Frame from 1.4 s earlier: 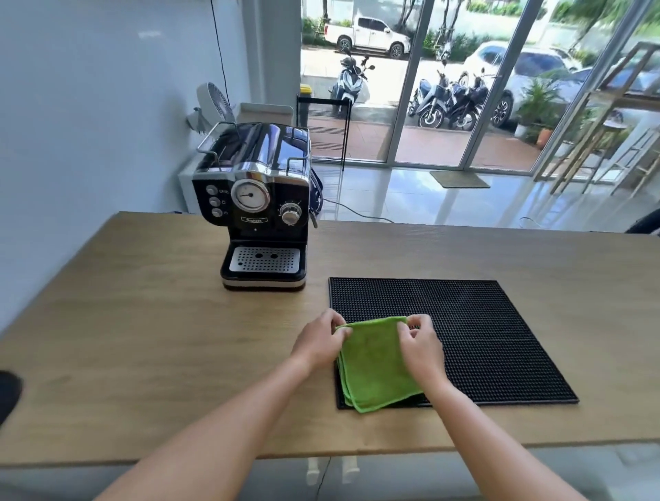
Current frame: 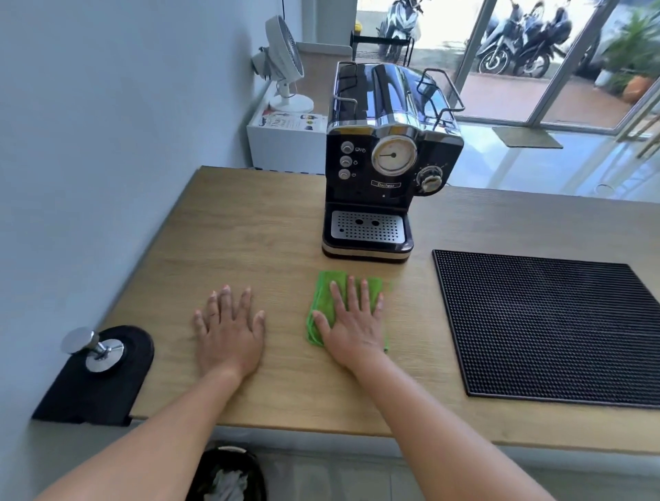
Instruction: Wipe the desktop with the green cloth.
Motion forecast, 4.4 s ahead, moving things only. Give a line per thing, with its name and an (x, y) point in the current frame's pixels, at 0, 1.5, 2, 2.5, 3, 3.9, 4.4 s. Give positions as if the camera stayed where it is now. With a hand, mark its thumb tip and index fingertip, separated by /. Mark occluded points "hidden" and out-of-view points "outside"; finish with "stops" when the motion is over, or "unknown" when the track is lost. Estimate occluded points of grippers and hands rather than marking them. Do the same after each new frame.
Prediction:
green cloth: (345, 310) (269, 336) (238, 280) (226, 225) (236, 209) (244, 316) (266, 312)
left hand: (258, 310)/(243, 286) (213, 293)/(195, 273) (180, 276)/(158, 262) (175, 277)/(150, 262) (170, 275)/(145, 261) (182, 280)/(160, 267) (201, 308)/(185, 288)
right hand: (317, 309)/(338, 279) (251, 349)/(252, 315) (221, 289)/(223, 262) (206, 227)/(216, 209) (216, 212)/(226, 196) (228, 332)/(223, 301) (241, 316)/(258, 286)

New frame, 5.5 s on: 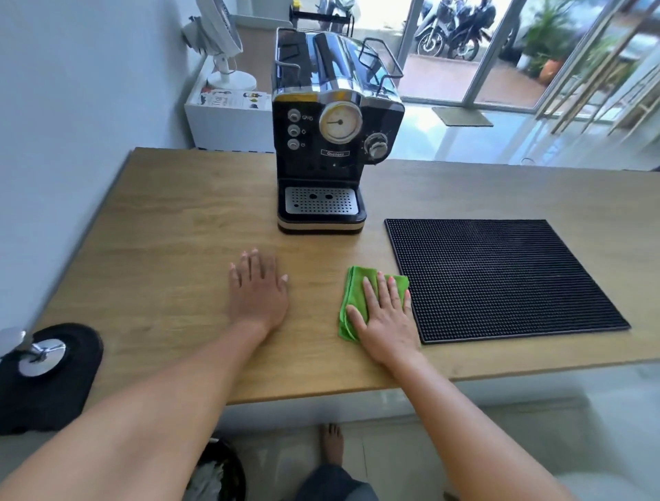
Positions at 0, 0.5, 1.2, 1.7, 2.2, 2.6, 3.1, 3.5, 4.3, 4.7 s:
green cloth: (372, 304) (369, 297) (355, 268) (306, 327) (237, 341) (234, 265) (237, 223) (189, 262) (178, 233) (137, 228)
left hand: (281, 274)/(267, 251) (281, 273)/(269, 250) (237, 276)/(221, 257) (179, 299)/(149, 283) (154, 289)/(130, 270) (140, 269)/(109, 257) (129, 264)/(102, 250) (126, 266)/(99, 249) (117, 266)/(84, 255) (116, 268)/(86, 255)
right hand: (350, 305)/(370, 276) (347, 301)/(360, 269) (332, 269)/(350, 244) (295, 344)/(287, 302) (222, 362)/(211, 322) (215, 273)/(220, 245) (221, 227)/(224, 206) (179, 271)/(166, 249) (173, 241)/(156, 223) (117, 237)/(111, 215)

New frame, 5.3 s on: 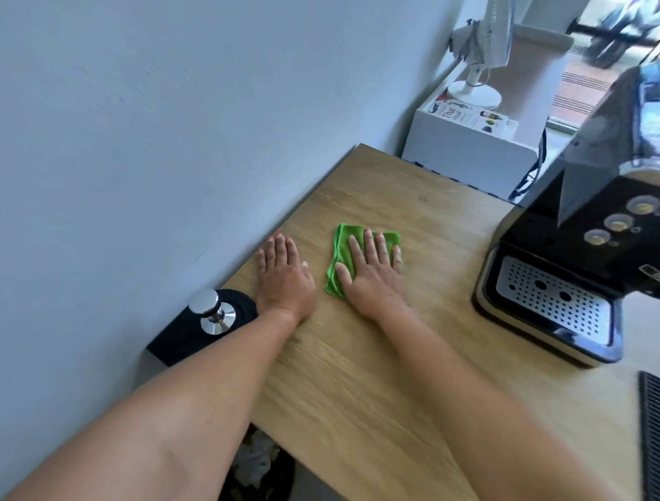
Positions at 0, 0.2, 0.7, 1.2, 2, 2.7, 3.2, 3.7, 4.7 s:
green cloth: (363, 261) (391, 371) (412, 458) (500, 450) (495, 465) outside outside outside outside
left hand: (302, 263)/(284, 238) (303, 264)/(284, 240) (362, 324)/(343, 288) (435, 386)/(425, 340) (436, 390)/(427, 342) (548, 467)/(538, 430) outside outside outside
right hand: (340, 262)/(355, 237) (370, 380)/(375, 333) (388, 468)/(404, 406) (466, 442)/(501, 399) (443, 477)/(485, 414) outside outside outside outside

